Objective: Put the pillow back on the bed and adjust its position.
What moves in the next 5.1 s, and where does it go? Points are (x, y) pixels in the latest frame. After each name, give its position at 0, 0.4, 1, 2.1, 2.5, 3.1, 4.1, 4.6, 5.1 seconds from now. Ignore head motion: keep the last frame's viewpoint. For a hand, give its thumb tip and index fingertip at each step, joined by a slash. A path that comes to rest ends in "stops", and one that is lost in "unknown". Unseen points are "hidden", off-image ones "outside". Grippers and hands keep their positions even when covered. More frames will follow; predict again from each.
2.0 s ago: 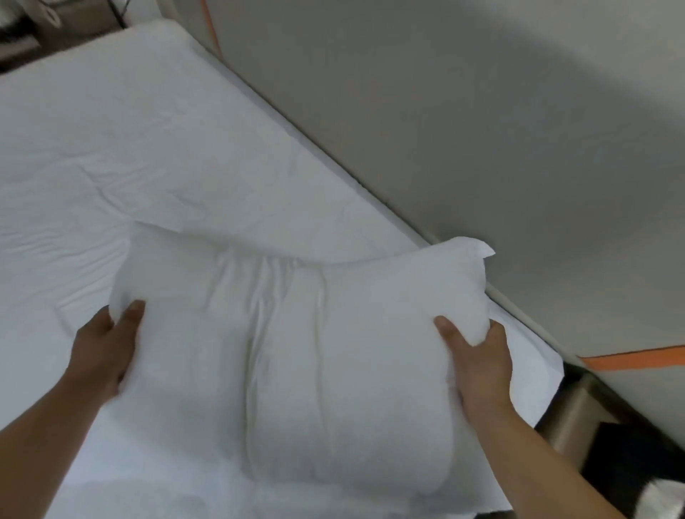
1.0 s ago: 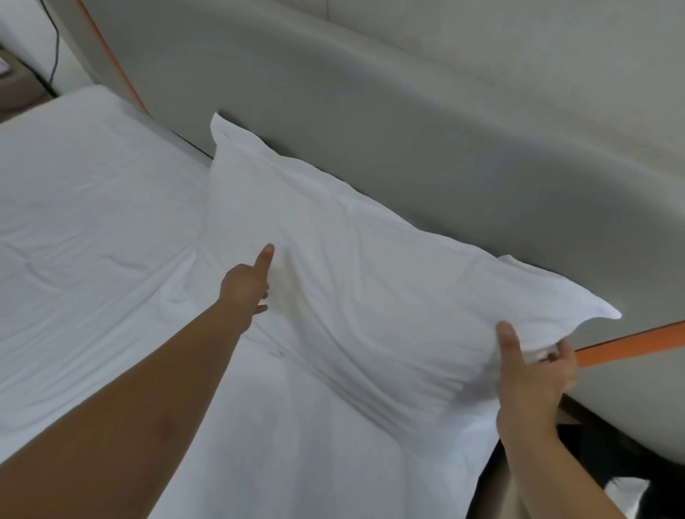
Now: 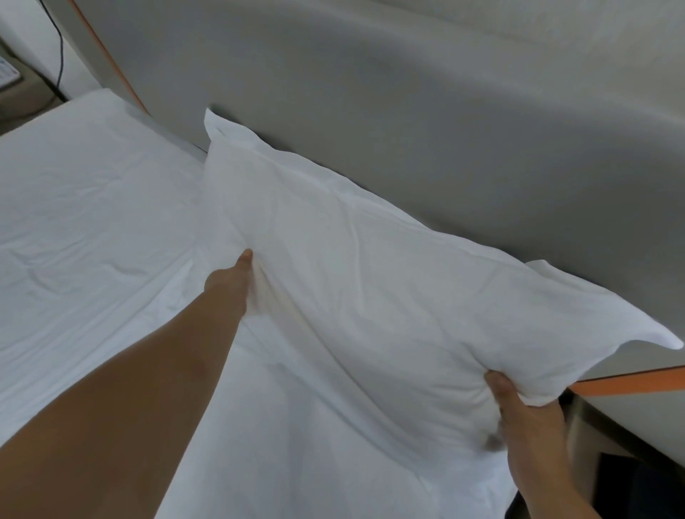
white pillow: (380, 305) (381, 308) (342, 326) (324, 307) (320, 301) (329, 299) (322, 318) (327, 305) (323, 302)
left hand: (247, 247)/(238, 283) (203, 257)/(207, 263) (215, 328)/(209, 353) (236, 322)/(253, 318) (242, 340)/(269, 350) (376, 518)/outside (342, 493)/(353, 500) (271, 411)/(273, 401) (254, 377)/(264, 371)
right hand: (490, 372)/(508, 354) (484, 370)/(492, 382) (434, 360)/(477, 331) (357, 241)/(359, 261) (369, 252)/(376, 233) (526, 332)/(517, 343) (489, 283)/(496, 293) (362, 324)/(358, 310) (289, 333)/(286, 309)

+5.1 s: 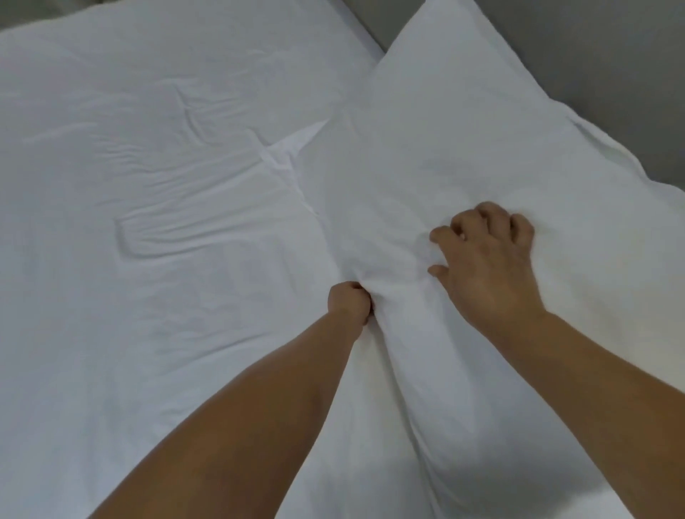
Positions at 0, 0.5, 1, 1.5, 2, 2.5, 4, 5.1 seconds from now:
white pillow: (492, 257) (485, 248) (472, 221) (457, 229) (463, 240) (492, 269) (483, 282) (483, 282)
left hand: (360, 303)/(375, 302) (322, 274)/(326, 276) (315, 222)/(317, 225) (291, 199)/(289, 203) (319, 244)/(318, 247) (383, 407)/(392, 418) outside unknown
right hand: (441, 273)/(451, 244) (452, 267)/(453, 237) (362, 340)/(356, 322) (353, 329)/(348, 312) (359, 323)/(346, 310) (392, 436)/(380, 428) outside unknown

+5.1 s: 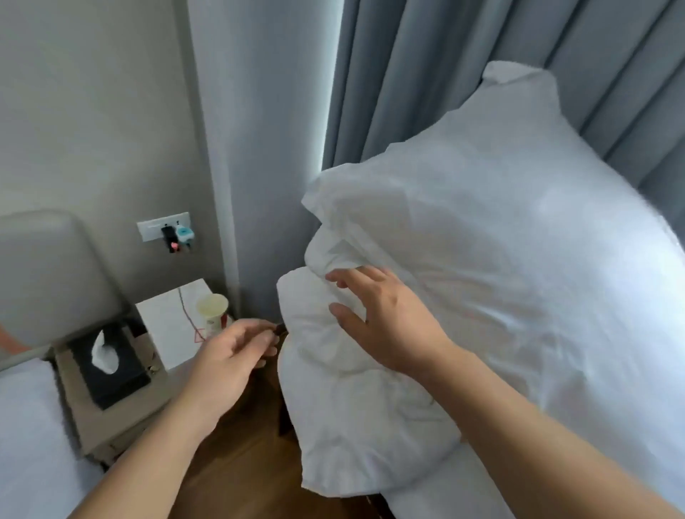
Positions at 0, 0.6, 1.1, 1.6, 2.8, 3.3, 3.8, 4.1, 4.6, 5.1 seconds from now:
white pillow: (524, 278) (524, 278) (532, 281) (584, 289) hidden hidden hidden hidden hidden hidden
left hand: (267, 332)/(278, 325) (447, 237)/(445, 260) (474, 232)/(452, 246) (513, 232)/(483, 233) unknown
right hand: (333, 303)/(328, 273) (627, 221)/(632, 197) (640, 200)/(616, 219) outside/(684, 176) unknown

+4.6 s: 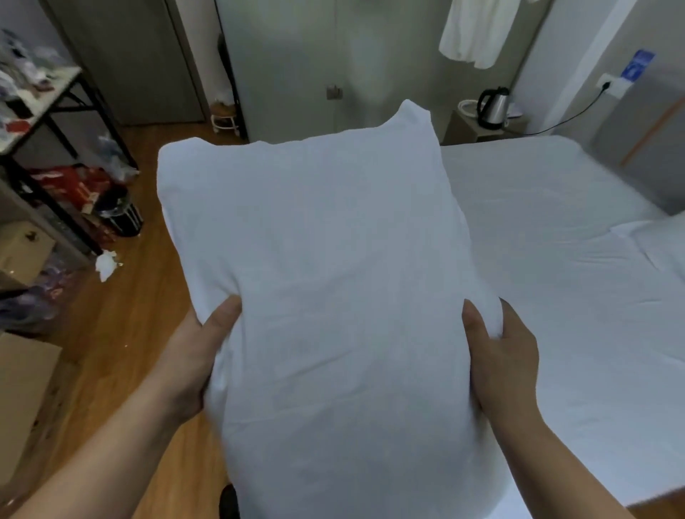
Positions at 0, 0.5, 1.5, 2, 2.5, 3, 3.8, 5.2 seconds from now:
white pillow: (342, 321) (212, 219) (207, 64) (221, 33) (253, 24) (291, 9) (386, 15) (534, 26)
left hand: (239, 291)/(246, 275) (103, 168)/(156, 180) (163, 25)/(176, 44) (195, 9)/(206, 19) (223, 1)/(231, 22) outside/(295, 3) outside/(389, 8) (535, 21)/(536, 27)
right hand: (469, 301)/(466, 297) (311, 223)/(318, 224) (252, 54)/(263, 62) (251, 34)/(256, 41) (282, 14)/(289, 18) (308, 15)/(307, 19) (397, 16)/(399, 21) (543, 23)/(543, 31)

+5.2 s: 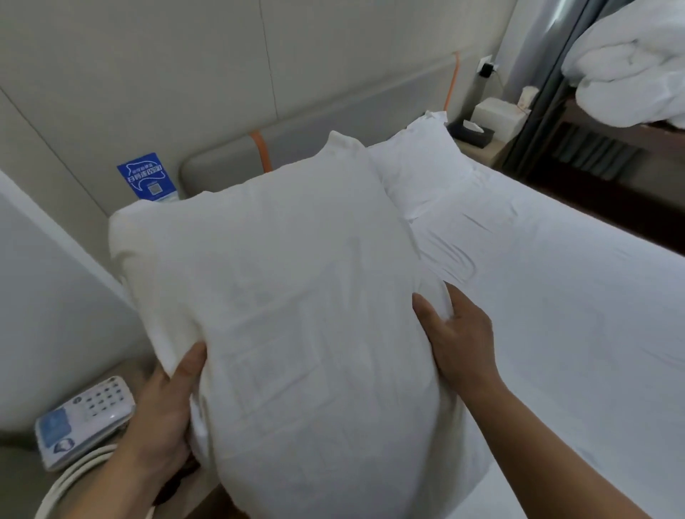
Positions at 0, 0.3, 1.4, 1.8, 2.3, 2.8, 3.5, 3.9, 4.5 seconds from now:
white pillow: (305, 337) (313, 289) (344, 299) (322, 294) (341, 285) (324, 244) (295, 217) stops
left hand: (200, 346)/(211, 338) (226, 303)/(241, 309) (305, 267)/(297, 267) (301, 287)/(295, 288) (301, 283)/(299, 295) (284, 237)/(287, 242) (263, 213)/(258, 212) (254, 248)/(231, 253) (255, 246)/(253, 243)
right hand: (417, 292)/(417, 294) (387, 244)/(392, 245) (353, 276)/(346, 273) (343, 275)/(352, 279) (388, 258)/(390, 271) (384, 205)/(383, 213) (336, 203)/(338, 218) (347, 251)/(343, 257) (336, 233)/(338, 238)

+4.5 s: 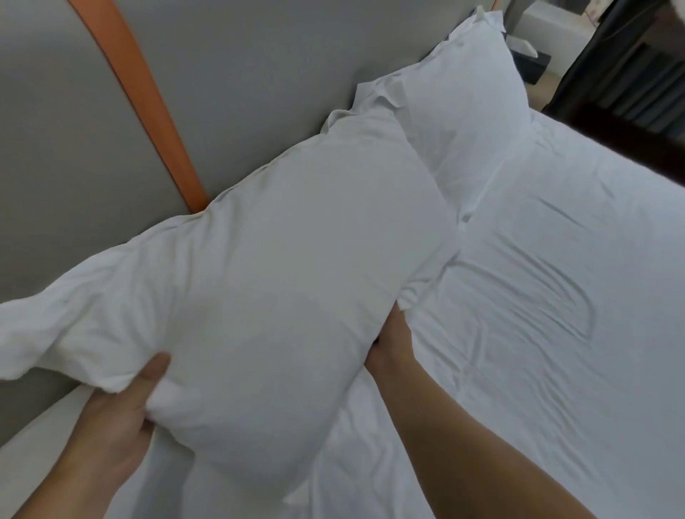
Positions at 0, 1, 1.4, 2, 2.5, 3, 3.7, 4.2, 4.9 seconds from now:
white pillow: (273, 294) (281, 305) (267, 308) (255, 302) (251, 316) (257, 321) (257, 335) (251, 329) (286, 339)
left hand: (161, 359)/(156, 338) (102, 329)/(113, 317) unknown
right hand: (371, 287)/(367, 287) (353, 312)/(374, 333) (347, 322)/(374, 330) (329, 304)/(368, 324) (345, 334)/(321, 363) (335, 381)/(326, 400) outside outside (298, 517)/outside

